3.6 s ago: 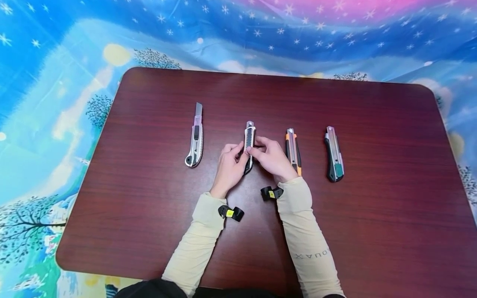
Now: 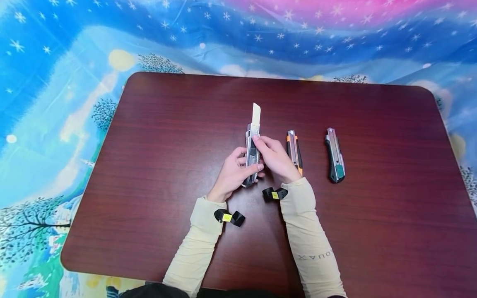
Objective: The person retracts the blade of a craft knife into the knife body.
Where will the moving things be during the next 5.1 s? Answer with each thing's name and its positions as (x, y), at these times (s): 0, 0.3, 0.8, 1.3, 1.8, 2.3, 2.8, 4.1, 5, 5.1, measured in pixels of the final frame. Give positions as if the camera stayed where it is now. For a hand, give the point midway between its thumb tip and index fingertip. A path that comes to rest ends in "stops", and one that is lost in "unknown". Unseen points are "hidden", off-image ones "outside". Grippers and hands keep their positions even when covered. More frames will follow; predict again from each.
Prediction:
silver craft knife with black slider: (253, 155) (255, 156) (263, 153) (262, 152) stops
left hand: (261, 159) (264, 161) (270, 169) (268, 166) (265, 160) stops

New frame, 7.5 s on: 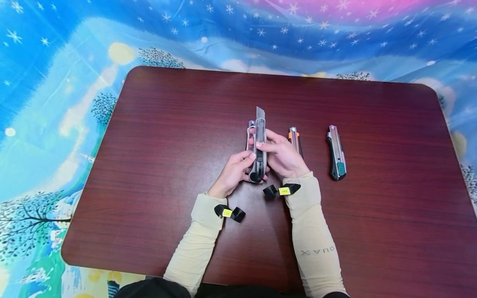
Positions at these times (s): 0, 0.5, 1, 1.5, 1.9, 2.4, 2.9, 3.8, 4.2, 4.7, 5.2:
left hand: (263, 156) (262, 155) (262, 153) (260, 149) (259, 148) stops

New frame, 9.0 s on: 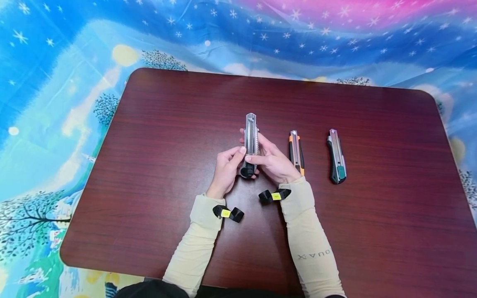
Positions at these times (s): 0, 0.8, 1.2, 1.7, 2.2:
silver craft knife with black slider: (250, 147) (253, 142) (256, 142) (240, 141) (214, 142)
left hand: (252, 150) (249, 144) (257, 149) (244, 147) (216, 145)
right hand: (245, 143) (249, 141) (253, 142) (250, 143) (264, 139)

